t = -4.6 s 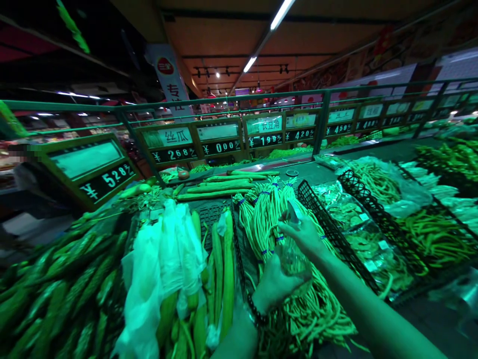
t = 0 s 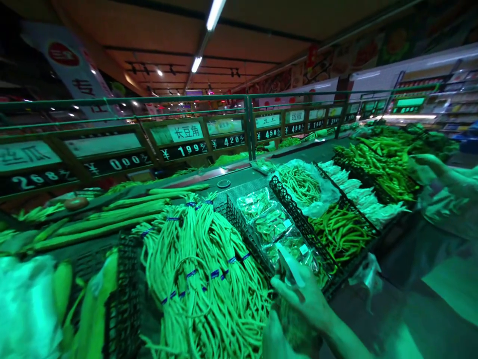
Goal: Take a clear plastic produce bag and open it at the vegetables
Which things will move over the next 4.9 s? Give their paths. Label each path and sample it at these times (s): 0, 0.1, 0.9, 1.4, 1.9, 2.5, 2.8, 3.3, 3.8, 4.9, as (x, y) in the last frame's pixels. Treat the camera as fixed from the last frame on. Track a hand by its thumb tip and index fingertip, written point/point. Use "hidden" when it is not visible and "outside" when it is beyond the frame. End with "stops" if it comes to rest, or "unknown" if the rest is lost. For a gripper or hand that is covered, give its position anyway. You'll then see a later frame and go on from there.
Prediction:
clear plastic spray bottle: (297, 311) (290, 297) (304, 283) (337, 298) (342, 306) (329, 298) (319, 278) (303, 224) (316, 217) (358, 195)
left hand: (305, 321)/(297, 311) (296, 305)/(291, 298) (322, 299)/(306, 283) (352, 308)/(336, 298) (357, 317)/(341, 305) (341, 308)/(329, 298) (339, 293)/(322, 277) (325, 244)/(305, 227) unknown
right hand: (272, 278)/(275, 276) (265, 267)/(266, 259) (281, 258)/(282, 257) (313, 271)/(305, 263) (315, 276)/(307, 269) (305, 267)/(300, 261) (299, 252)/(294, 236) (285, 204)/(287, 199) (297, 198)/(297, 194) (345, 175)/(345, 174)

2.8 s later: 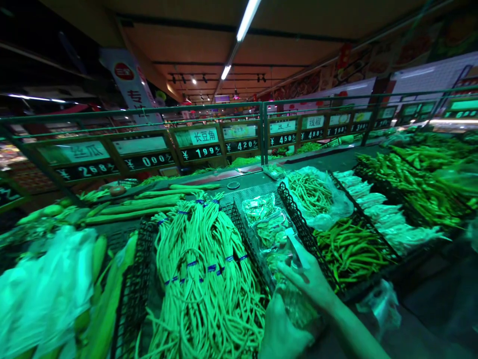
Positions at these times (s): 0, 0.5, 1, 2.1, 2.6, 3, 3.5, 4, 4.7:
clear plastic spray bottle: (297, 291) (288, 234) (301, 230) (355, 212) (363, 226) (382, 252) (405, 285) (419, 287) (371, 247)
left hand: (317, 311)/(305, 291) (308, 258)/(292, 238) unknown
right hand: (280, 261)/(280, 245) (271, 212)/(276, 208) (284, 209)/(287, 204) (341, 190)/(343, 189) (350, 206)/(352, 204) (366, 225)/(367, 224) (387, 253)/(384, 241) (399, 256)/(393, 242) (355, 223)/(358, 223)

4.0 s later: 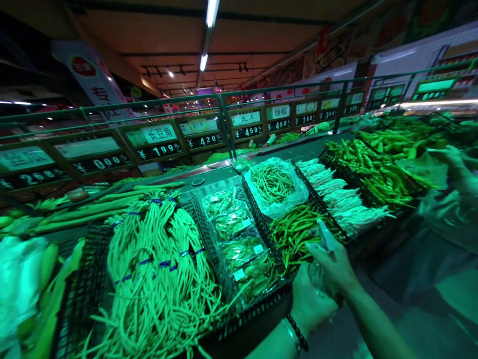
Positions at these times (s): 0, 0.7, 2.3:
clear plastic spray bottle: (323, 269) (282, 237) (255, 226)
left hand: (350, 296)/(328, 273) (303, 255)/(282, 239) (272, 237)/(256, 224)
right hand: (307, 243)/(311, 230) (267, 216)/(272, 215) (239, 206)/(244, 205)

